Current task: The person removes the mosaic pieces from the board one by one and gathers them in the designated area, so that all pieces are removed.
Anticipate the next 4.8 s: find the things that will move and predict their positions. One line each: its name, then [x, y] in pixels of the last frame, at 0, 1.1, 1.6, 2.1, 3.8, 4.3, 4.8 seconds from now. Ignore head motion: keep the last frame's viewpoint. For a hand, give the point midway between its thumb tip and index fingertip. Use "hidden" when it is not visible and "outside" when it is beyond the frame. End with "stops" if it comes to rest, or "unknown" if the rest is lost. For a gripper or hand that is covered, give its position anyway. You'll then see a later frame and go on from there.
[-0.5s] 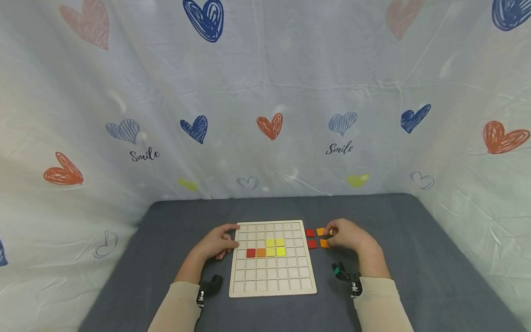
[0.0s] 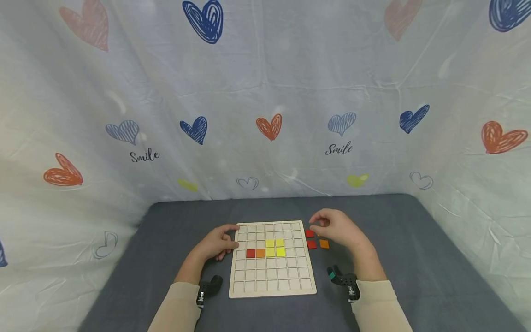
yellow square tile: [270, 243] [270, 243] [268, 243] [269, 237] [336, 231] [336, 243] [336, 243]
right hand: [309, 227] [270, 244] [270, 242] [271, 239] [339, 233] [340, 243] [341, 238]

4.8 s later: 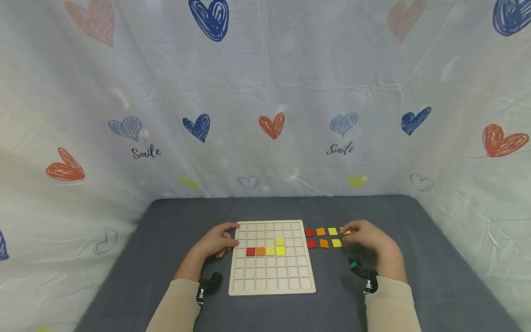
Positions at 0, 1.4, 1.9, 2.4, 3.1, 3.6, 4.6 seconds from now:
yellow square tile: [280, 242] [280, 242] [280, 242] [280, 242] [279, 241] [290, 227] [336, 219]
right hand: [341, 238] [290, 221] [281, 236] [281, 239] [279, 239] [291, 227] [338, 220]

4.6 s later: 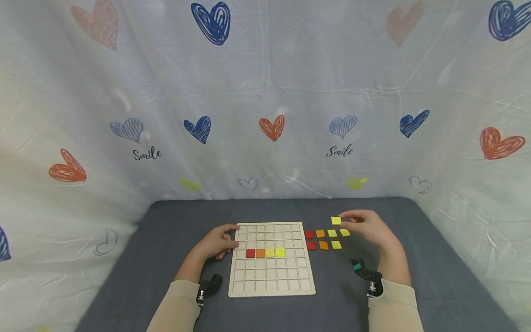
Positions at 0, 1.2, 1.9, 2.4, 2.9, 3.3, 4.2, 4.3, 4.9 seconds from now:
yellow square tile: [336, 220] [349, 243] stops
red square tile: [251, 254] [251, 254] [251, 254] [251, 254] [251, 254] [251, 254] [249, 253] [249, 253] [258, 241]
right hand: [338, 221] [352, 242] [336, 225] [299, 228] [272, 240] [259, 249] [249, 253] [249, 253] [258, 243]

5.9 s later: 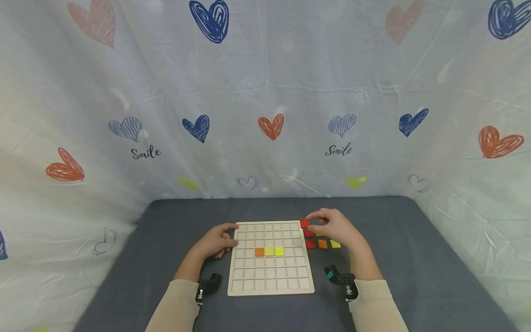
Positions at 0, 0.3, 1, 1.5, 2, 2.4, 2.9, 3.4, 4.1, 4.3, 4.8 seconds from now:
red square tile: [304, 223] [313, 236] [312, 256] stops
orange square tile: [259, 252] [259, 252] [259, 252] [259, 252] [259, 252] [259, 252] [259, 252] [259, 252] [257, 247] [263, 238] [283, 223]
right hand: [306, 225] [314, 238] [315, 257] [311, 241] [298, 225] [278, 228] [260, 249] [260, 252] [258, 246] [262, 240] [284, 226]

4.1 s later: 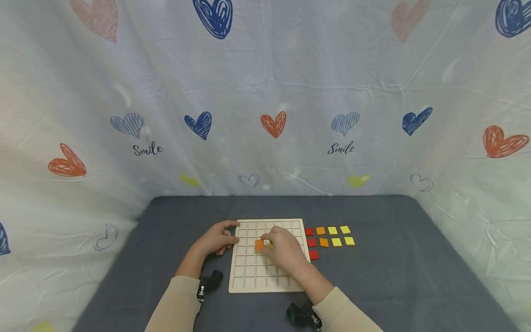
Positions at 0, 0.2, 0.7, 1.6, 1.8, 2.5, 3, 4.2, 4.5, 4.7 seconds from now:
orange square tile: [259, 245] [264, 236] [285, 221] [326, 226] [327, 235] [326, 252] stops
right hand: [260, 244] [264, 238] [285, 224] [326, 227] [328, 237] [329, 254] [328, 239] [282, 238] [273, 249] [271, 252]

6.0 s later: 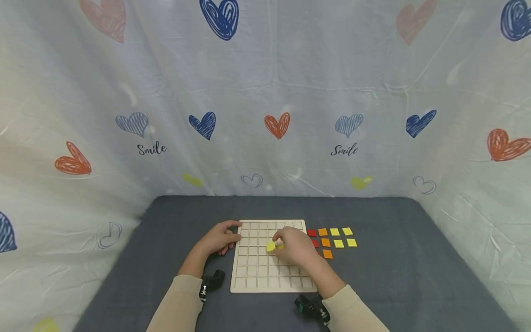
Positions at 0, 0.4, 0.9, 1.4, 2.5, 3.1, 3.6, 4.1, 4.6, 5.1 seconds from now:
yellow square tile: [270, 246] [277, 233] [297, 220] [317, 216] [340, 252] stops
right hand: [271, 248] [277, 236] [298, 222] [317, 218] [344, 254] [342, 250] [330, 234] [306, 234] [288, 247] [291, 255]

